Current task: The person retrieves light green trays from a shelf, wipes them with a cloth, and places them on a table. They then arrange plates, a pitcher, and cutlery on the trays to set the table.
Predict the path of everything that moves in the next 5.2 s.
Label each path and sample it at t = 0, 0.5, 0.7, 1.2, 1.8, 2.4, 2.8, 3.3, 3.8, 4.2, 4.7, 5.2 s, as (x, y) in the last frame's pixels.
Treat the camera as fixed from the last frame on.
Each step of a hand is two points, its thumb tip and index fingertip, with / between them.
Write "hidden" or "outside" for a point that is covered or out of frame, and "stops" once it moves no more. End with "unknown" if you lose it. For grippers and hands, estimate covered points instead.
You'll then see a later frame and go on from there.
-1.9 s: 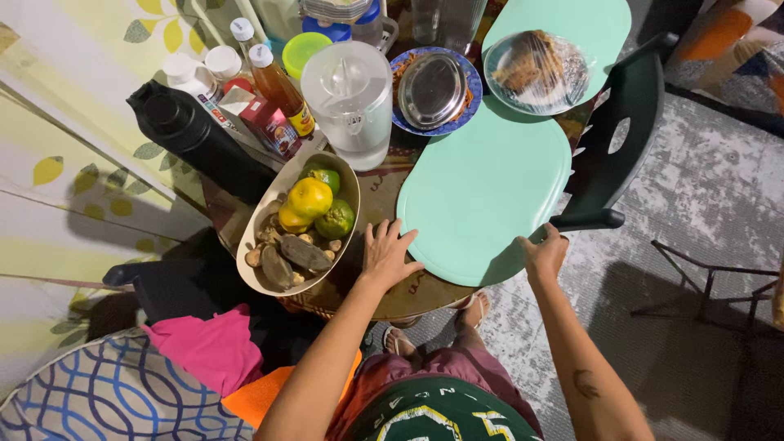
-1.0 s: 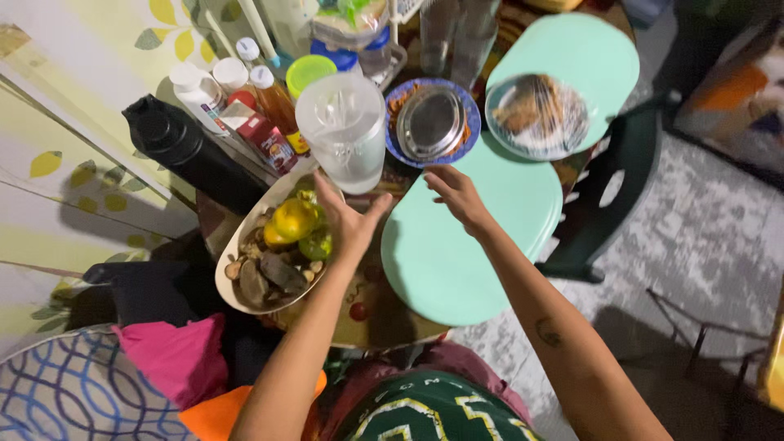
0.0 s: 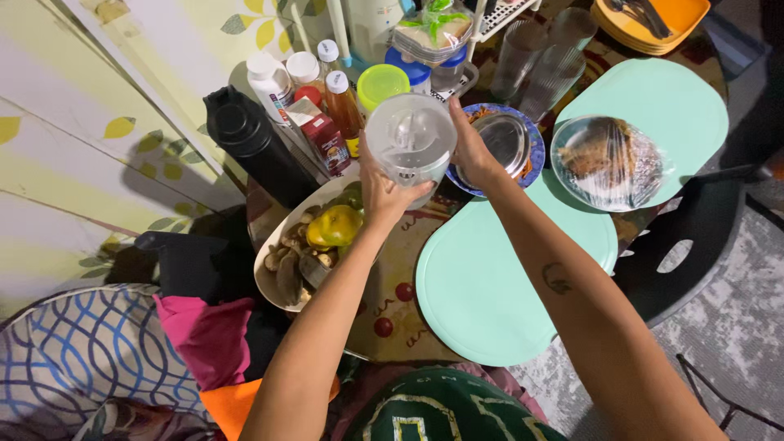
clear plastic water pitcher: (410, 147) (415, 158) (420, 170) (411, 254) (366, 319) (353, 328) (358, 322) (365, 310) (376, 299) (376, 309) stops
black water bottle: (260, 146) (260, 146) (260, 146) (260, 146) (260, 146) (260, 146) (260, 146) (260, 146) (260, 146) (250, 136) (250, 134) (249, 127)
left hand: (433, 183)/(370, 129) (433, 198)/(369, 137) (438, 214)/(376, 147) (427, 304)/(368, 224) (376, 366)/(323, 286) (361, 380)/(315, 281) (353, 382)/(313, 277) (313, 359)/(305, 255) (279, 192)/(209, 168) (292, 181)/(224, 160) (281, 178)/(232, 160) (282, 170)/(230, 155)
right hand: (458, 102)/(438, 106) (470, 118)/(445, 126) (478, 136)/(450, 140) (475, 226)/(458, 218) (424, 298)/(423, 274) (410, 316)/(414, 284) (437, 294)/(416, 286) (421, 244)/(413, 237) (416, 236)/(406, 243) (386, 220)/(385, 222) (286, 203)/(292, 194) (386, 217)/(386, 211)

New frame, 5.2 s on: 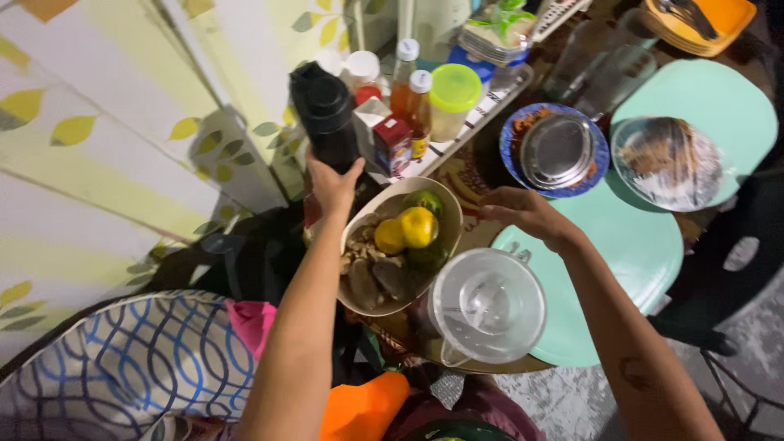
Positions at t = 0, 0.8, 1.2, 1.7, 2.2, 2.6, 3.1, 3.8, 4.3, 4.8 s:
light green oval tray: (588, 269) (588, 269) (588, 269) (588, 269) (588, 272) (582, 271) (553, 252) stops
left hand: (360, 162)/(309, 146) (491, 209)/(476, 150) (739, 280)/(760, 224) (606, 281)/(596, 235) (570, 291)/(558, 241) (573, 288)/(561, 234) (619, 253)/(607, 200) (733, 180)/(691, 152) (743, 117)/(707, 92) (764, 31)/(725, 8)
right hand: (488, 210)/(481, 205) (599, 244)/(590, 241) (663, 245)/(648, 235) (690, 245)/(676, 235) (634, 289)/(640, 243) (635, 286)/(640, 238) (694, 227)/(688, 211) outside outside outside/(757, 42)

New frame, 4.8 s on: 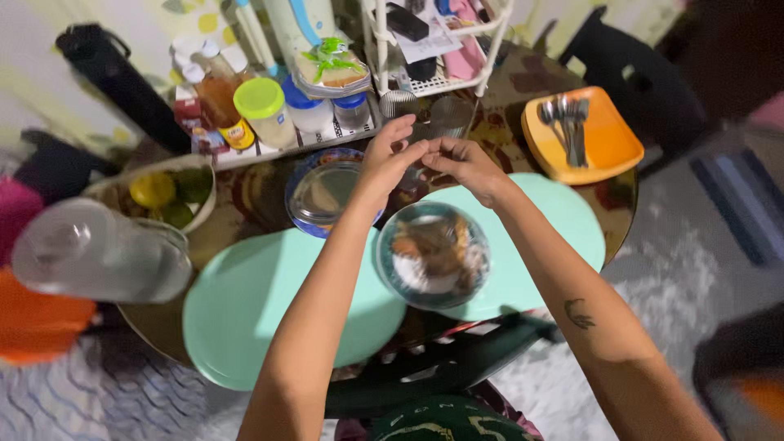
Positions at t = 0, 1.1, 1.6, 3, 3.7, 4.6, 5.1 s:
left hand: (423, 146)/(411, 118) (441, 189)/(407, 173) (479, 193)/(438, 186) (572, 147)/(542, 146) (626, 206)/(599, 185) (560, 171)/(533, 172) (548, 172)/(534, 174)
right hand: (428, 159)/(420, 156) (467, 167)/(446, 168) (528, 155)/(508, 149) (596, 117)/(594, 126) (623, 216)/(619, 212) (571, 91)/(563, 85) (572, 94)/(565, 94)

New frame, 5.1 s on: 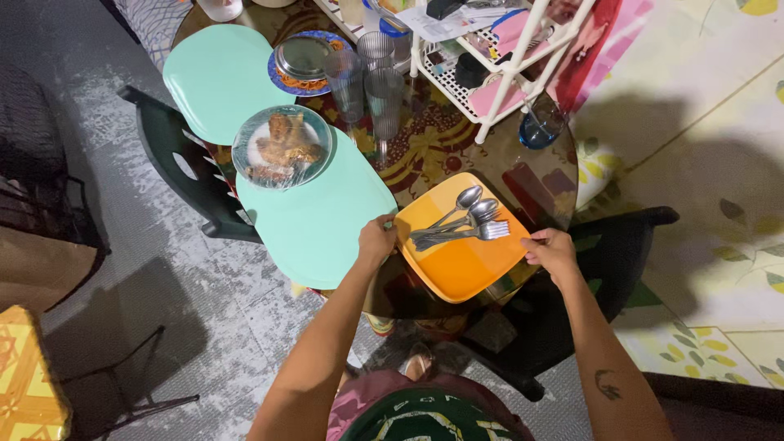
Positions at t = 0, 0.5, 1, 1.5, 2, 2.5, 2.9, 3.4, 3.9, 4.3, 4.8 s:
orange square plate with cutlery: (462, 235) (461, 235) (425, 226) (338, 210) (319, 210) (316, 213) (305, 211) (288, 201) stops
orange and yellow square plate: hidden hidden (443, 242) (443, 242) (443, 242) (443, 242) (407, 214) (414, 210) (420, 195) (412, 184) (367, 169)
left hand: (395, 227)/(394, 219) (392, 230)/(392, 216) (363, 222)/(353, 206) (288, 216)/(286, 213) (274, 222)/(274, 220) (276, 221)/(275, 220) (280, 224)/(266, 222) (292, 206)/(257, 196) (354, 192)/(343, 172) (359, 191)/(351, 177) (339, 186)/(348, 185)
right hand: (523, 239)/(530, 239) (522, 243)/(523, 236) (488, 232)/(490, 222) (401, 212)/(405, 204) (386, 212)/(390, 205) (411, 207)/(412, 199) (465, 204)/(470, 195) (486, 210)/(498, 205) (487, 196)/(496, 195) (489, 185)/(494, 183) (474, 171)/(474, 169)

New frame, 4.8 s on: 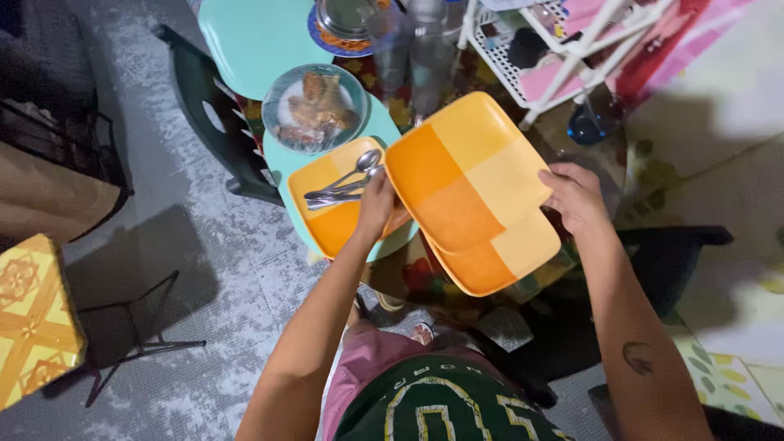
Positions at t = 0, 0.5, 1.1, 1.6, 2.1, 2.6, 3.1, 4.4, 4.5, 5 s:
orange and yellow square plate: (467, 172) (289, 107) (167, 55) (177, 46) (210, 58) (215, 95) (236, 96) (217, 37) stops
orange and yellow square plate: (495, 243) (495, 243) (495, 243) (495, 243) (495, 243) (495, 243) (495, 243) (495, 243) (495, 243) (458, 246)
left hand: (391, 174)/(400, 174) (269, 139)/(285, 143) (194, 103)/(209, 104) (197, 91)/(203, 88) (201, 90)/(206, 88) (203, 120)/(205, 114) (215, 117)/(220, 119) (333, 205)/(334, 192) (343, 218)/(348, 205) (362, 261)/(367, 236)
right hand: (543, 173)/(544, 170) (423, 117)/(427, 115) (319, 80)/(326, 78) (291, 79)/(295, 73) (294, 79)/(302, 75) (291, 114)/(299, 108) (289, 113)/(294, 111) (391, 191)/(391, 182) (427, 201)/(430, 191) (505, 243)/(516, 237)

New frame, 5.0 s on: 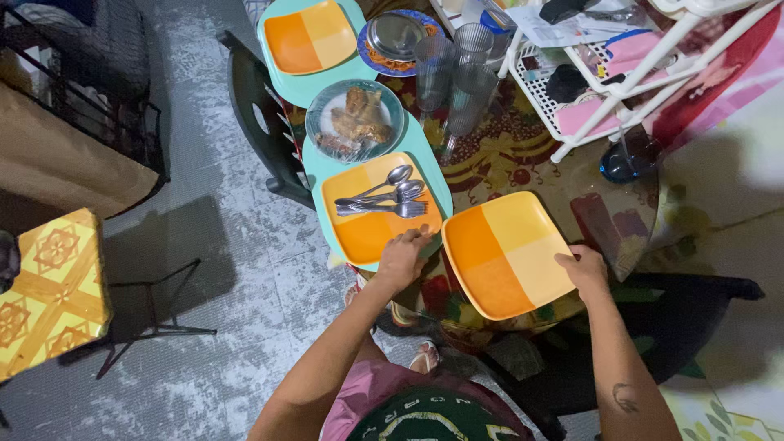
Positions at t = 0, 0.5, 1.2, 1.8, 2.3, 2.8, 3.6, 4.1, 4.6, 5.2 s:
light green oval tray: (316, 44) (316, 44) (316, 44) (316, 44) (316, 44) (316, 44) (316, 44) (316, 44) (296, 78) (302, 95)
orange and yellow square plate: (310, 37) (310, 37) (310, 37) (310, 37) (310, 37) (310, 37) (310, 37) (310, 37) (310, 37) (290, 81)
orange and yellow square plate: (511, 255) (510, 248) (536, 251) (541, 270) (541, 270) (541, 270) (541, 270) (541, 270) (541, 270) hidden
left hand: (423, 262)/(428, 239) (451, 265)/(453, 239) (485, 264)/(469, 232) (454, 208)/(447, 188) (383, 168)/(368, 141) (287, 168)/(275, 142) (250, 142)/(242, 121) (265, 130)/(257, 113) (269, 107)/(255, 96) (276, 116)/(265, 110)
right hand: (557, 254)/(567, 249) (558, 247)/(562, 247) (586, 245)/(588, 246) (587, 221)/(595, 215) (479, 161)/(478, 153) (374, 160)/(375, 153) (322, 137)/(325, 130) (311, 124)/(314, 121) (310, 94)/(316, 91) (326, 100)/(335, 94)

